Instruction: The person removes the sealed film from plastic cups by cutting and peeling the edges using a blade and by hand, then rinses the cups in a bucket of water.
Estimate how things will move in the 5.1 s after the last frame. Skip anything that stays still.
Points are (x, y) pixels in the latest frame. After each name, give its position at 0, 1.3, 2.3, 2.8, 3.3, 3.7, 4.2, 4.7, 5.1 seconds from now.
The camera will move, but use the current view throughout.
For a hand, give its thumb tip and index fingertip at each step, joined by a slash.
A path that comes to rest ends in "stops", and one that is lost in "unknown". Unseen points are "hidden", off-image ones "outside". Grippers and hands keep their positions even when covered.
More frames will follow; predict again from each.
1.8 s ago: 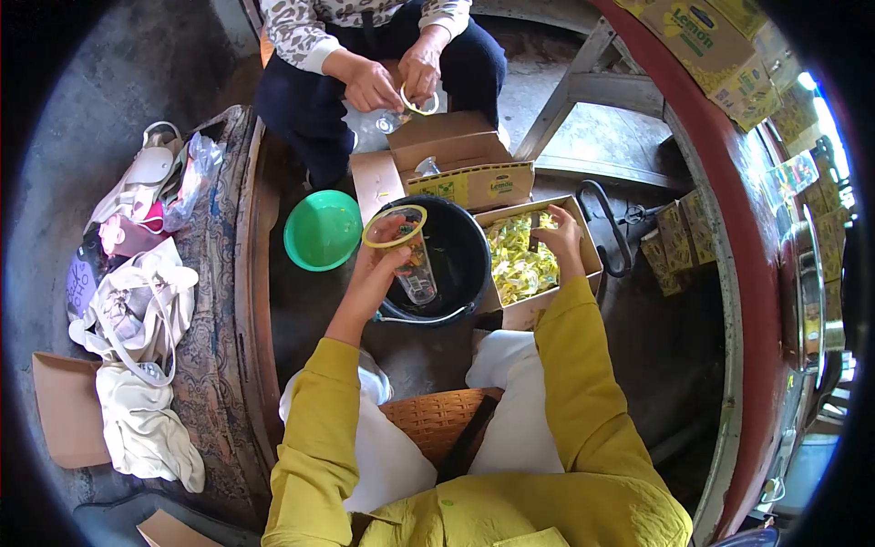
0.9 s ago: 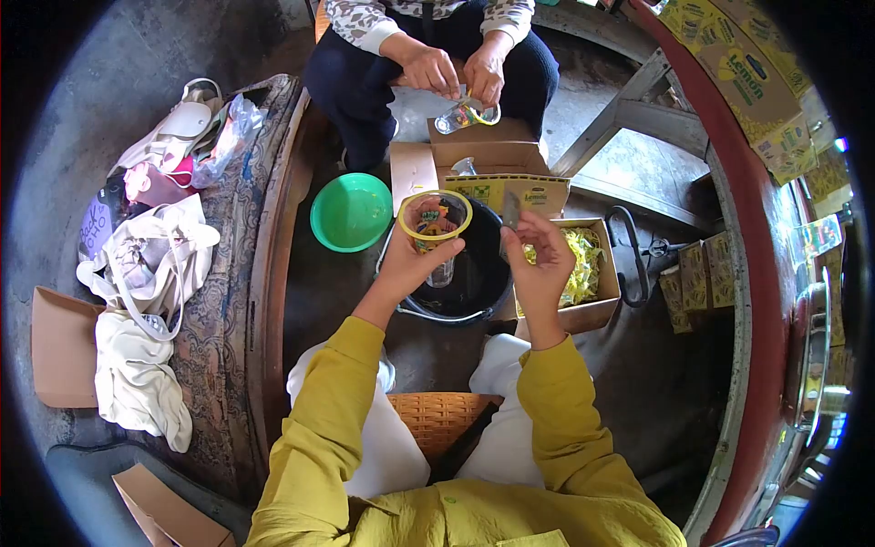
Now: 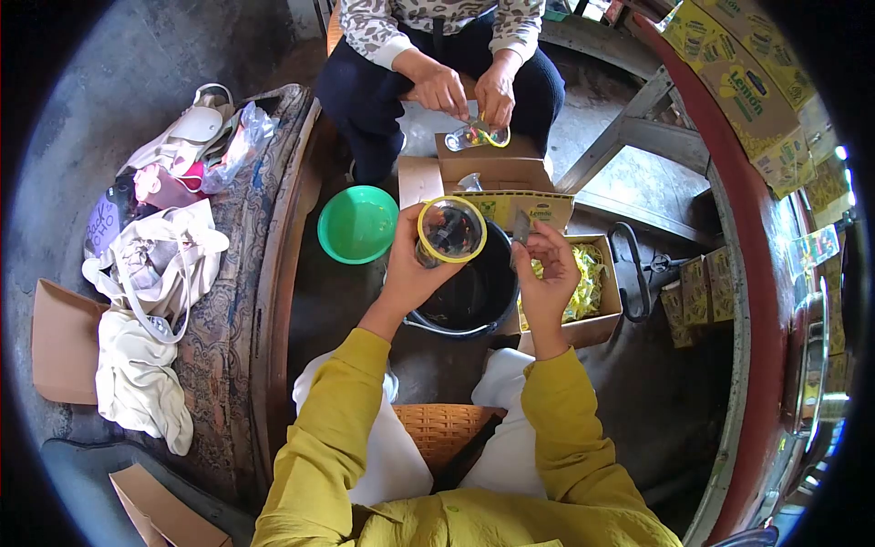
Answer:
clear printed plastic cup with yellow rim: (447, 234) (432, 264) hidden (831, 238) (828, 254) (825, 253) (822, 251) stops
small flat metal blade: (521, 230) (563, 260) (581, 316) hidden hidden hidden hidden (588, 301) (592, 315)
left hand: (467, 259)/(436, 207) (447, 249)/(432, 249) unknown
right hand: (516, 246)/(534, 224) (562, 258)/(581, 246) (573, 326)/(583, 314) (540, 309)/(548, 295) (542, 308)/(547, 293) (537, 308)/(544, 292) (537, 306)/(545, 292) (579, 313)/(588, 305) (591, 318)/(601, 308)

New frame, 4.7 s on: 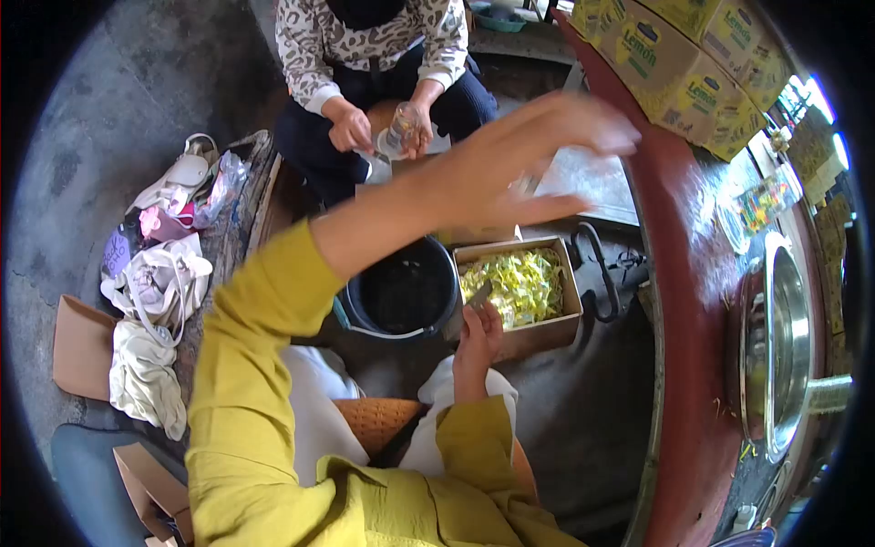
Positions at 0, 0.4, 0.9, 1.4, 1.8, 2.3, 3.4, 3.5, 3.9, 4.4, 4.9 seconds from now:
small flat metal blade: (479, 297) (486, 311) (469, 300) (483, 314) (480, 306) (451, 309) (449, 226) (429, 231) (367, 266) stops
clear printed plastic cup with yellow rim: hidden hidden hidden (426, 216) (406, 201) (347, 217) (348, 275) (350, 270) (357, 269) stops
left hand: (590, 209)/(617, 158) (381, 219)/(378, 216) (407, 211)/(408, 198) (423, 225)/(430, 208) (400, 198)/(400, 183) (330, 217)/(339, 224) (358, 294)/(353, 263) (364, 284)/(350, 251) (372, 287)/(360, 249) (374, 280)/(364, 248) (372, 287)/(363, 251)
right hand: (467, 308)/(481, 301) (483, 312)/(498, 304) (467, 302)/(481, 291) (487, 310)/(504, 300) (476, 308)/(494, 297) (443, 316)/(467, 307) (444, 241)/(458, 227) (425, 244)/(441, 226) (379, 275)/(369, 257) (368, 277)/(359, 259) (370, 279)/(360, 262)

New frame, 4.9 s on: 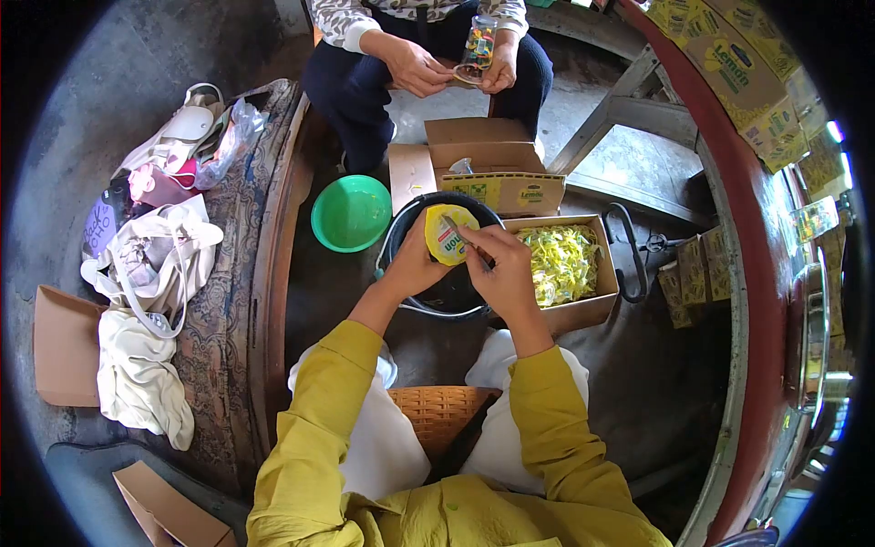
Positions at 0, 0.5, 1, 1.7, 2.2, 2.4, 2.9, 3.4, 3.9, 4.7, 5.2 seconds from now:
small flat metal blade: (462, 235) (462, 236) (464, 235) (485, 231) (481, 232) (473, 234) (473, 235) (465, 237) (463, 239) (460, 248) (460, 251)
clear printed plastic cup with yellow rim: (450, 238) (448, 239) (451, 238) (428, 226) (440, 228) (444, 230) (448, 232) (448, 238) stops
left hand: (461, 260)/(455, 216) (458, 262)/(454, 219) (458, 258)/(455, 213) (450, 243)/(426, 204) (459, 248)/(435, 204) (462, 246)/(439, 207) (467, 247)/(437, 207) (463, 258)/(440, 215) stops
right hand: (472, 250)/(464, 229) (472, 252)/(463, 233) (474, 251)/(463, 234) (497, 242)/(487, 222) (488, 243)/(481, 223) (474, 245)/(468, 222) (480, 244)/(475, 224) (471, 247)/(464, 230) (471, 250)/(462, 232) (469, 255)/(458, 240) (472, 257)/(460, 243)

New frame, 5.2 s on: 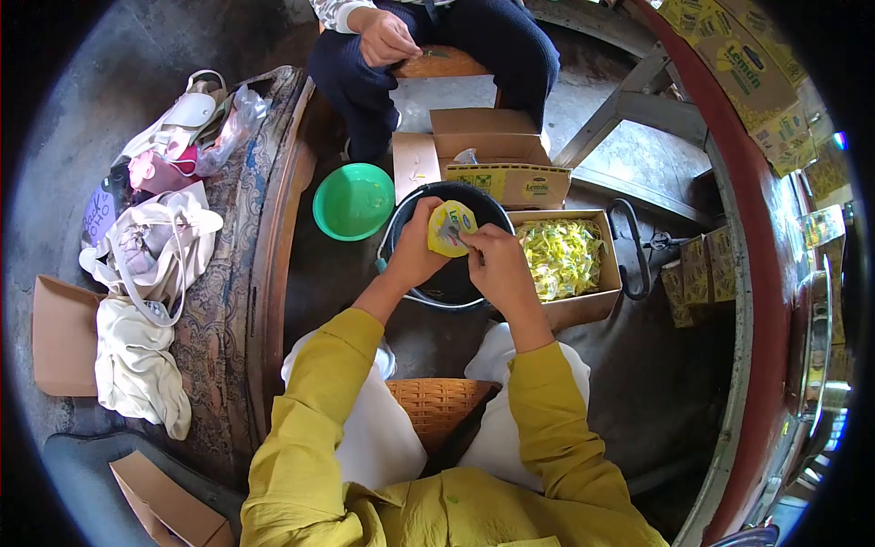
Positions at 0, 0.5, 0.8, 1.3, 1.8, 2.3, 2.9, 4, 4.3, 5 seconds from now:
small flat metal blade: (463, 242) (461, 240) (473, 245) (496, 234) (497, 235) (493, 235) (498, 232) (533, 203) (546, 196) (517, 195)
clear printed plastic cup with yellow rim: (450, 231) (439, 223) (440, 216) (419, 230) (414, 240) (413, 248) (409, 263) (445, 229) (437, 175) (448, 202)
left hand: (461, 247)/(443, 204) (450, 240)/(431, 197) (455, 231)/(438, 191) (438, 231)/(446, 212) (440, 243)/(449, 233) (440, 252)/(439, 250) (425, 271)/(424, 266) (471, 228)/(452, 213) (443, 135)/(455, 153) (464, 222)/(449, 191)
right hand: (476, 248)/(464, 233) (481, 257)/(467, 245) (487, 257)/(475, 243) (507, 245)/(500, 227) (508, 245)/(500, 227) (504, 244)/(496, 226) (507, 244)/(502, 218) (533, 211)/(544, 187) (545, 203)/(556, 181) (520, 207)/(526, 193)

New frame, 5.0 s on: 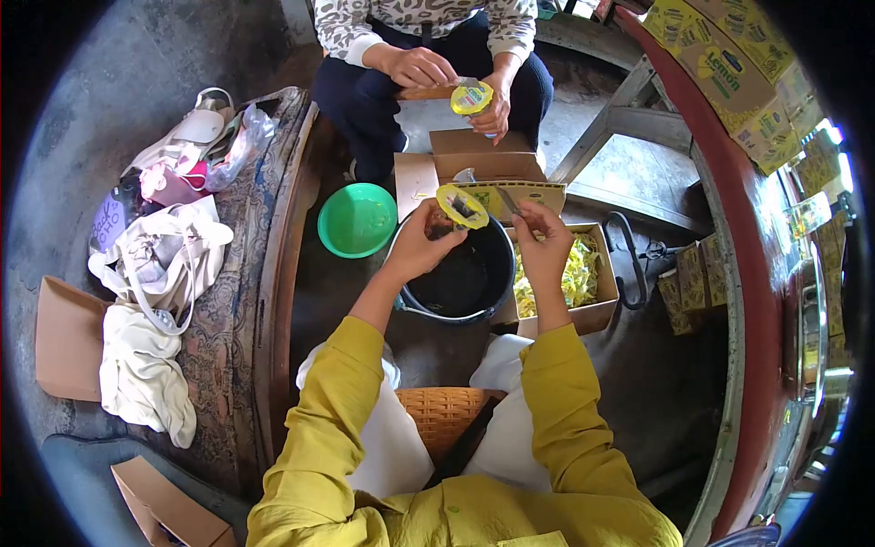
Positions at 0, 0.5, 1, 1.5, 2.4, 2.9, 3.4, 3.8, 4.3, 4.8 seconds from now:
small flat metal blade: (513, 208) (476, 218) (474, 223) (472, 228) (479, 230) (485, 233) (478, 232) (473, 243) (478, 239) (482, 234)
clear printed plastic cup with yellow rim: (450, 216) (448, 227) (448, 230) (448, 231) (450, 239) (449, 276) (446, 254) (439, 260) (442, 277) (456, 252)
left hand: (465, 234)/(450, 205) (462, 248)/(444, 204) (455, 251)/(442, 205) (455, 254)/(442, 207) (460, 265)/(451, 224) (452, 295)/(484, 268) (451, 273)/(454, 231) (455, 283)/(453, 237) (445, 284)/(479, 273) (467, 271)/(462, 233)
right hand: (516, 219)/(521, 206) (505, 224)/(497, 218) (502, 226)/(497, 198) (493, 230)/(494, 199) (495, 233)/(497, 202) (496, 236)/(502, 203) (499, 237)/(499, 201) (489, 247)/(486, 208) (489, 247)/(496, 205) (499, 238)/(504, 198)

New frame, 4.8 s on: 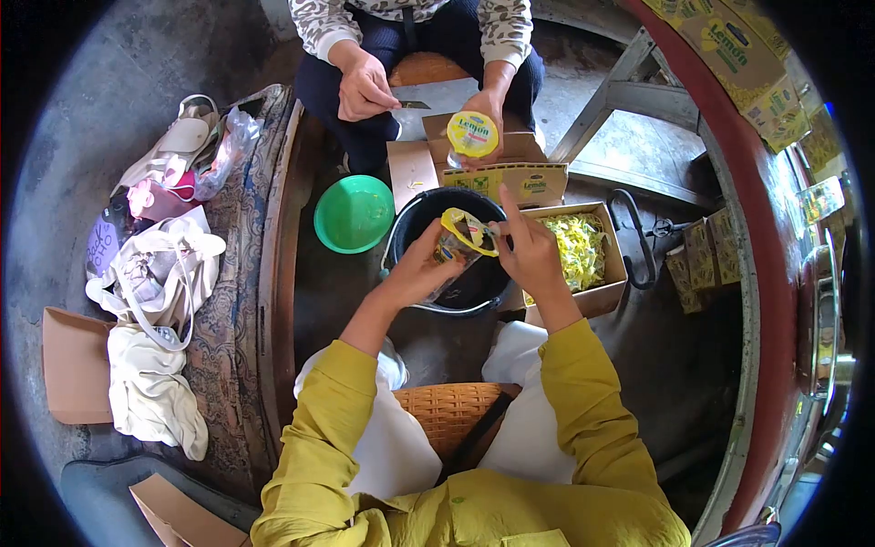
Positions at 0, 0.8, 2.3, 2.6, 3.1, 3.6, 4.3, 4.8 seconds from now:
small flat metal blade: (481, 228) (474, 236) (488, 232) (513, 216) (546, 201) (569, 249) (578, 237) (571, 201)
clear printed plastic cup with yellow rim: (454, 249) (442, 251) (448, 277) (448, 241) (409, 213) (397, 210) (410, 216) (433, 220)
piece of yellow lid film: hidden (467, 235) (478, 235) (499, 214) (536, 191) hidden hidden hidden
left hand: (467, 269)/(460, 227) (452, 280)/(452, 232) (459, 299)/(482, 261) (459, 265)/(457, 220) (421, 233)/(412, 191) (414, 231)/(399, 193) (426, 239)/(411, 204) (444, 247)/(428, 200)
right hand: (499, 231)/(503, 188) (495, 238)/(494, 195) (499, 234)/(513, 192) (521, 223)/(538, 179) (555, 211)/(566, 181) (569, 245)/(576, 225) (579, 240)/(588, 199) (575, 217)/(585, 192)

